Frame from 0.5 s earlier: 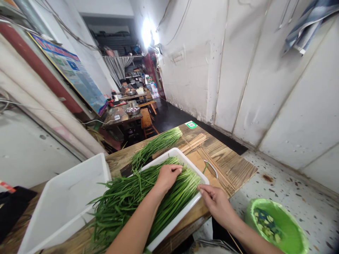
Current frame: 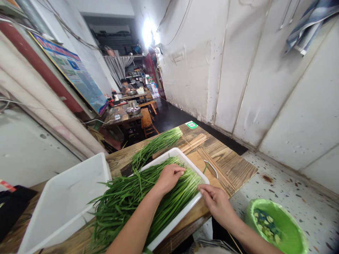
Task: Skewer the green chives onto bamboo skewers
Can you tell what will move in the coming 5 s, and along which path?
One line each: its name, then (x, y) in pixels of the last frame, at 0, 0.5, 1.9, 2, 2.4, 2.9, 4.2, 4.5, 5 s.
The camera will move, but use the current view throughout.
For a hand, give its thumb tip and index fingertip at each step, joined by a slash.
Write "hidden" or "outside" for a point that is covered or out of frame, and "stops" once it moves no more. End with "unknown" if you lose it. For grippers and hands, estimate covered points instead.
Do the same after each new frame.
left hand: (183, 172)/(188, 170) (183, 171)/(184, 172) (182, 169)/(184, 166) (182, 169)/(185, 166) (182, 169)/(184, 167) (174, 164)/(177, 164) (179, 167)/(183, 171) stops

